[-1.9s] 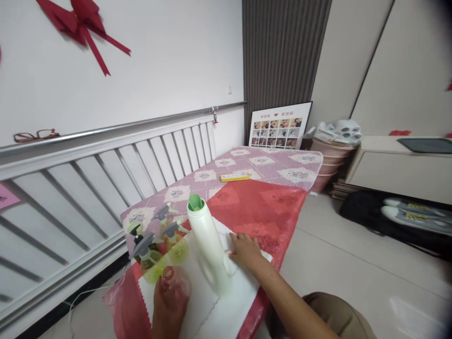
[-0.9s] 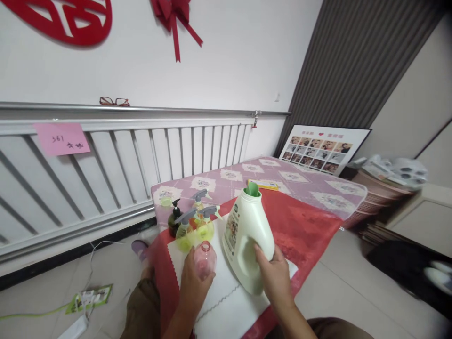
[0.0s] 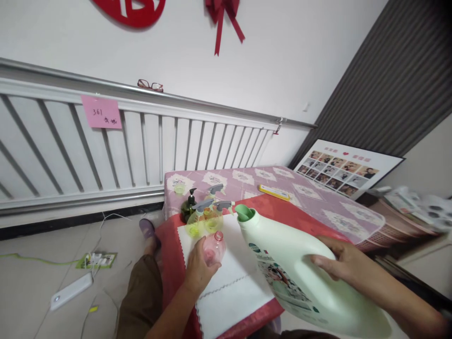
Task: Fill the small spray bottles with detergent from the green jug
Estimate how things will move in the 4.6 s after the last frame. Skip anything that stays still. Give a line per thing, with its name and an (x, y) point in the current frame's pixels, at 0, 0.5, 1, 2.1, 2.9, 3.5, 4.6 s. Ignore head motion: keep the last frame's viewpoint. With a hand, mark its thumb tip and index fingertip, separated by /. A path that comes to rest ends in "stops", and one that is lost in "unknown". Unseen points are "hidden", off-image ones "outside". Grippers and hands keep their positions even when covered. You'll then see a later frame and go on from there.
pale green detergent jug: (305, 274) (300, 279) hidden (298, 268) (297, 266) stops
right hand: (307, 255)/(300, 250) (292, 245)/(297, 255) unknown

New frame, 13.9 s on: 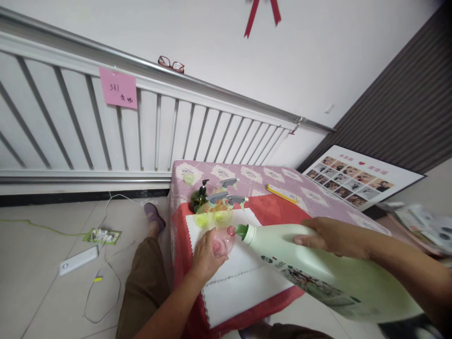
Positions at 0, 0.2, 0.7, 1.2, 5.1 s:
pale green detergent jug: (326, 271) (325, 271) (325, 271) (325, 271) (262, 224)
left hand: (223, 257)/(214, 228) (223, 257)/(214, 228) (223, 257)/(214, 229) (223, 257)/(214, 228) (233, 250)/(220, 231)
right hand: (292, 239)/(303, 245) (292, 238)/(304, 245) (293, 238)/(302, 243) (292, 239)/(302, 242) (276, 251)/(278, 242)

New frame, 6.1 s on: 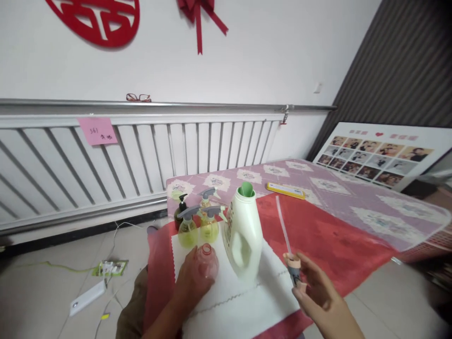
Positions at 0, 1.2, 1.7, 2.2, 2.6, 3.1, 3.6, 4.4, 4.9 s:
grey and pink trigger spray head with tube: (295, 270) (251, 254) (219, 245) (212, 249) (206, 252) (201, 250) (206, 243) stops
left hand: (206, 272)/(196, 246) (206, 280)/(196, 247) stops
right hand: (292, 281)/(295, 255) (258, 251)/(236, 245) (220, 260)/(207, 238) (199, 250)/(195, 247) (210, 260)/(198, 250) (206, 257)/(192, 235) (204, 250)/(210, 229) (201, 250)/(201, 248) (201, 245)/(203, 247)

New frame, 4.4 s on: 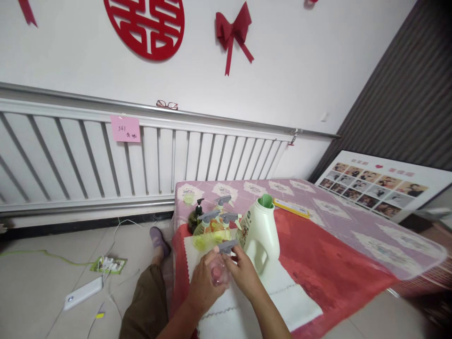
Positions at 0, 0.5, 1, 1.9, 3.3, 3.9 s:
left hand: (220, 285)/(215, 252) (222, 285)/(216, 251) (221, 284)/(216, 252) (222, 280)/(213, 251) (229, 258)/(225, 251) (225, 255)/(224, 245)

